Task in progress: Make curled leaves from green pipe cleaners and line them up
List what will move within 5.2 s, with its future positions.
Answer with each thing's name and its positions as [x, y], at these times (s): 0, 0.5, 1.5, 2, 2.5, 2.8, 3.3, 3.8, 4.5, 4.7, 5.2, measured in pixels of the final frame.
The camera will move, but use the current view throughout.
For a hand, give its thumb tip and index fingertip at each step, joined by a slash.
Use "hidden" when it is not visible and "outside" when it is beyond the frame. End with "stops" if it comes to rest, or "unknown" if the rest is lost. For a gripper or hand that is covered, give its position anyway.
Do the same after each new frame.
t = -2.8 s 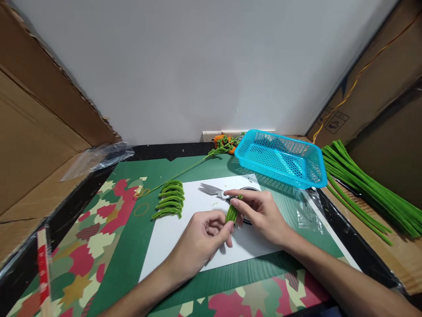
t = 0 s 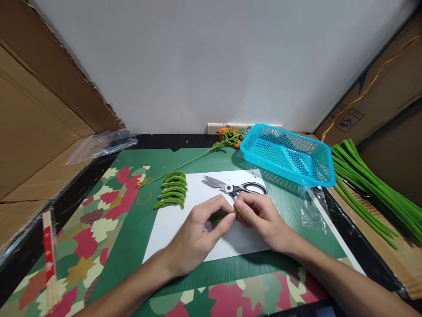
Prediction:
short green pipe-cleaner leaf: [224, 215] [228, 212] [237, 201] [233, 203] [235, 203] [228, 212] [230, 213] [230, 211] [223, 194] [214, 193] [212, 214]
left hand: [236, 213]/[235, 224] [236, 215]/[235, 221] [238, 212]/[232, 232] [240, 210]/[234, 233] [239, 209]/[235, 231] [241, 218]/[228, 243] [242, 223]/[234, 249] [240, 218]/[233, 242] [224, 205]/[212, 231] [210, 203]/[195, 222] [208, 218]/[194, 228]
right hand: [234, 202]/[244, 221] [234, 202]/[247, 220] [236, 198]/[242, 211] [237, 201]/[226, 192] [238, 193]/[230, 181] [231, 207]/[223, 200] [234, 204]/[221, 198] [228, 209]/[220, 203] [232, 201]/[225, 189] [225, 221]/[223, 219] [218, 226]/[219, 223]

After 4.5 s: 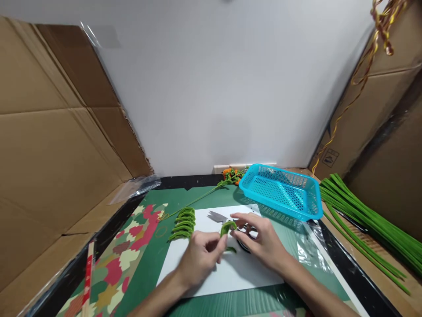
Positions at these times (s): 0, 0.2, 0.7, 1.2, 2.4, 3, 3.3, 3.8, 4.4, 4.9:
short green pipe-cleaner leaf: [228, 226] [221, 226] [220, 247] [224, 246] [225, 238] [224, 238] [227, 238] [224, 235] stops
left hand: [228, 236]/[219, 263] [217, 234]/[205, 253] [216, 251]/[204, 259] [221, 249]/[222, 248] [227, 238]/[230, 240] [229, 238]/[234, 233] [229, 233]/[234, 234] [231, 235]/[235, 235] [233, 236]/[233, 237] [230, 236]/[231, 233]
right hand: [234, 233]/[228, 221] [230, 254]/[228, 251] [225, 259]/[225, 255] [232, 260]/[230, 257] [234, 242]/[232, 241] [231, 243]/[227, 240] [232, 239]/[228, 240] [233, 238]/[227, 237] [235, 239]/[226, 242] [234, 241]/[224, 243]

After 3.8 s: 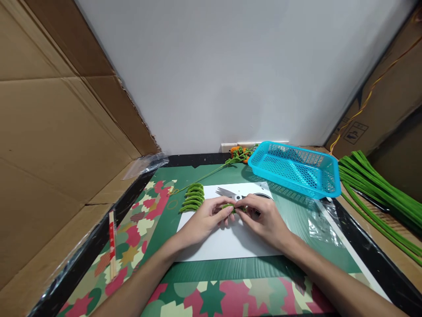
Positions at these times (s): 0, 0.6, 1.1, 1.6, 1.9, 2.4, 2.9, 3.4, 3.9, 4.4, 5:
short green pipe-cleaner leaf: [229, 207] [231, 208] [229, 205] [223, 216] [189, 224] [214, 244] [208, 246] [185, 222] [185, 222] [186, 217] [184, 215]
left hand: [237, 207]/[240, 207] [238, 208]/[238, 209] [236, 208]/[236, 206] [223, 219]/[226, 218] [189, 225]/[189, 223] [219, 243]/[221, 242] [211, 247]/[213, 248] [184, 221]/[188, 221] [183, 222]/[186, 217] [184, 217]/[186, 210] [226, 205]/[243, 203]
right hand: [239, 210]/[232, 209] [240, 211]/[232, 214] [239, 213]/[229, 214] [234, 222]/[233, 218] [230, 227]/[229, 222] [220, 247]/[216, 246] [218, 249]/[212, 251] [221, 239]/[217, 245] [221, 240]/[220, 250] [221, 241]/[222, 251] [260, 194]/[254, 197]

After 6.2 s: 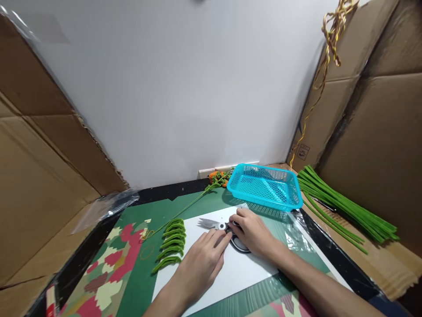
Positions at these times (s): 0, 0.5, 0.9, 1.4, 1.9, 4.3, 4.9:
black-and-white scissors: [226, 228] [229, 229] [231, 226] [230, 234] [230, 231] [244, 252] [244, 252]
long green pipe cleaner: [332, 228] [332, 228] [332, 228] [332, 228] [332, 228] [219, 195] [220, 205]
left hand: [221, 250]/[235, 237] [224, 246]/[239, 234] [225, 247]/[240, 230] [226, 258]/[240, 238] [226, 257]/[239, 236] unknown
right hand: [231, 224]/[233, 227] [233, 222]/[233, 227] [243, 217]/[239, 220] [240, 232]/[234, 235] [236, 230]/[231, 228] [238, 193]/[222, 195] [225, 225]/[219, 209]

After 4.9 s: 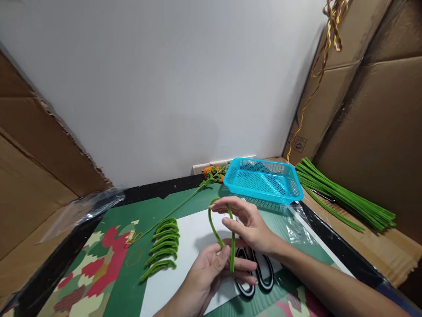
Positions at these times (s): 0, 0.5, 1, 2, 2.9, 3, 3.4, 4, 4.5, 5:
long green pipe cleaner: [217, 200] [230, 191] [228, 199] [230, 198] [228, 204] [231, 201] [229, 197] [231, 197] [226, 199] [231, 222]
left hand: [232, 243]/[245, 246] [235, 240]/[240, 248] [247, 255]/[251, 275] [245, 260]/[249, 272] [248, 268]/[250, 268] [247, 265]/[248, 271] [242, 255]/[245, 276] [242, 253]/[245, 278] [241, 255]/[243, 276] [246, 275]/[246, 302]
right hand: [223, 222]/[215, 205] [237, 208]/[226, 192] [236, 211]/[230, 210] [223, 229]/[214, 227] [231, 232]/[215, 214] [230, 232]/[215, 214] [232, 233]/[214, 221] [223, 232]/[213, 223] [226, 232]/[209, 227] [228, 224]/[220, 198]

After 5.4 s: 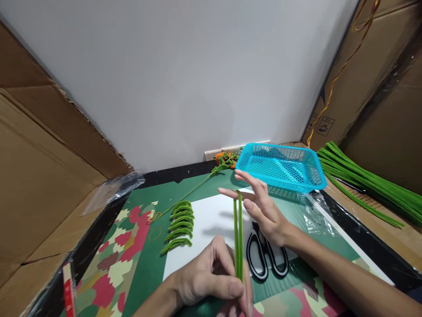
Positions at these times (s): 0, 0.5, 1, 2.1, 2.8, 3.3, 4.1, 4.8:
black-and-white scissors: [259, 235] [259, 235] [259, 235] [259, 235] [259, 235] [259, 235] [259, 236] [246, 226]
long green pipe cleaner: [238, 225] [244, 223] [246, 226] [249, 232] [245, 237] [243, 239] [215, 235] [212, 238]
left hand: [246, 284]/[253, 313] [257, 275]/[260, 298] [258, 280]/[262, 303] [259, 281]/[262, 298] [254, 243]/[254, 251] [251, 241]/[251, 247] [218, 207]/[224, 207] [214, 210]/[219, 224]
right hand: [243, 203]/[235, 174] [243, 192]/[240, 187] [246, 185]/[226, 199] [244, 186]/[234, 200] [241, 190]/[232, 202] [238, 193]/[230, 205] [250, 249]/[232, 204] [266, 226]/[244, 207]

